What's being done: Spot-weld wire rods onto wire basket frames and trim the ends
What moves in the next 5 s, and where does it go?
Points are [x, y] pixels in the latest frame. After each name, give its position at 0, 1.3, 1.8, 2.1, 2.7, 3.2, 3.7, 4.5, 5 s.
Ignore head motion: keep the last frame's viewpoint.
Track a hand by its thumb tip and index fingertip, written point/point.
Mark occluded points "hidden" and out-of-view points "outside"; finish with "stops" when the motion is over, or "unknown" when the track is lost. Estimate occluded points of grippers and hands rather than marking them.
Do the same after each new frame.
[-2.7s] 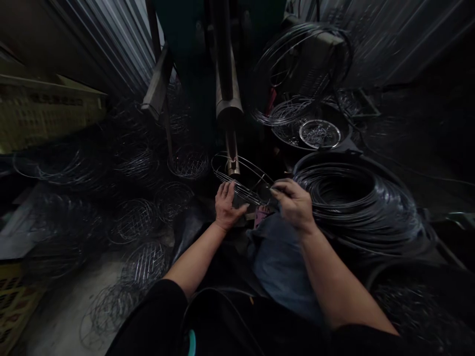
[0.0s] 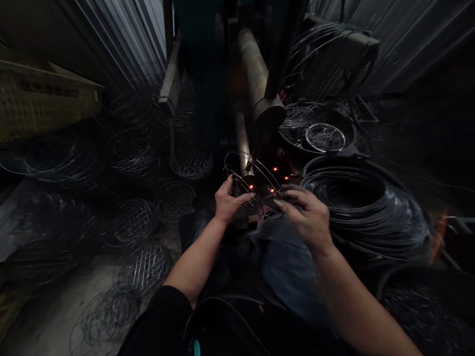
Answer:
right hand: [276, 197]/[275, 194] [273, 186]/[268, 188] [266, 173]/[262, 177] [279, 191]/[278, 188] [272, 189]/[268, 193] [264, 178]/[260, 179] [262, 175]/[258, 179] [271, 199]/[267, 199] [261, 174]/[258, 177]

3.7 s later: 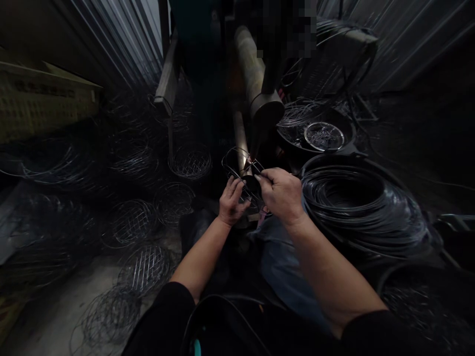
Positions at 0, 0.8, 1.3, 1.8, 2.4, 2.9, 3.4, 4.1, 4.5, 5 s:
left hand: [251, 199]/[247, 184] [254, 202]/[244, 183] [251, 191]/[237, 173] [255, 197]/[240, 178] [246, 188]/[233, 175] [246, 182]/[236, 173] [251, 184]/[245, 177] [241, 177]/[240, 179] [240, 176]/[240, 178] [240, 176]/[241, 181]
right hand: [262, 176]/[257, 180] [270, 200]/[267, 200] [261, 175]/[257, 178] [278, 202]/[276, 199] [262, 178]/[258, 180] [258, 171]/[252, 174] [280, 194]/[279, 190] [268, 179]/[263, 182] [263, 171]/[258, 175] [279, 189]/[280, 178]

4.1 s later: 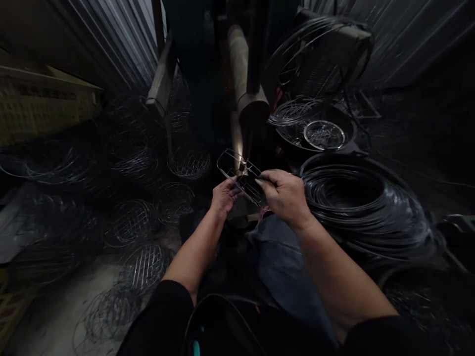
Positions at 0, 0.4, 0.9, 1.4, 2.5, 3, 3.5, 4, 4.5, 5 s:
round wire basket frame: [244, 179] [243, 179] [245, 179] [246, 196] outside [433, 239] [442, 212] [374, 183] [337, 185] [331, 187]
left hand: [236, 177]/[235, 179] [235, 176]/[236, 178] [235, 176]/[237, 181] [247, 204]/[238, 206] [289, 243]/[280, 218] [415, 279]/[415, 240] [388, 234]/[383, 217] [372, 218]/[349, 203] [342, 212]/[325, 200] [338, 214]/[320, 201]
right hand: [261, 179]/[255, 182] [256, 171]/[251, 175] [272, 189]/[273, 178] [242, 228]/[242, 211] outside [448, 258]/[448, 253] [417, 270]/[425, 236] [419, 307]/[470, 307] [413, 312]/[448, 301] [405, 310]/[446, 303]

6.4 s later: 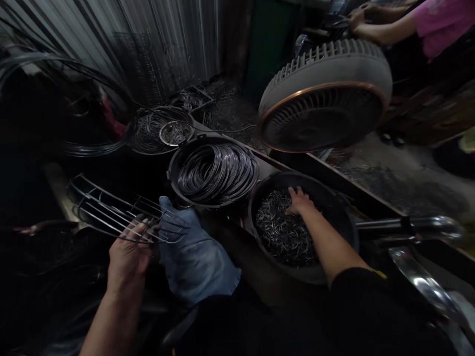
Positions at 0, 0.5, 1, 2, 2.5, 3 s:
round wire basket frame: [125, 211] [136, 205] [133, 209] [124, 220] [196, 193] [252, 215]
left hand: [148, 224]/[144, 218] [156, 217]/[154, 212] unknown
right hand: [286, 211]/[288, 188] [287, 214]/[285, 195] [289, 212]/[286, 199] [302, 231]/[299, 221] [302, 266]/[286, 242] [296, 228]/[289, 215]

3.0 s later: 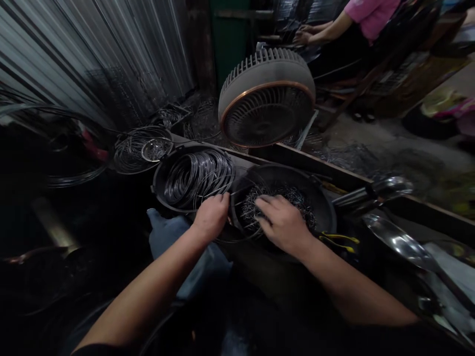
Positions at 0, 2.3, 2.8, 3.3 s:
round wire basket frame: [226, 211] [283, 201] hidden hidden
right hand: [260, 214]/[253, 203] [257, 204]/[261, 193] unknown

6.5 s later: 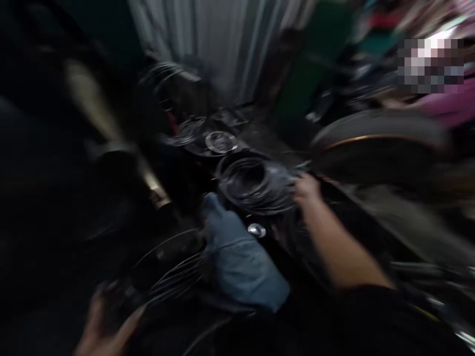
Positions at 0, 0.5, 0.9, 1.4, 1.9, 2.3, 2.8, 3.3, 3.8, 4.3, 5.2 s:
round wire basket frame: hidden [180, 273] [183, 286] [172, 301] [177, 271] [185, 241] [184, 228] [179, 220] [178, 210] [177, 207] [186, 213]
thin wire ring: hidden hidden [221, 248] [173, 287] [174, 259] [180, 227] [182, 217] [176, 210] [173, 199] [172, 195] [186, 204]

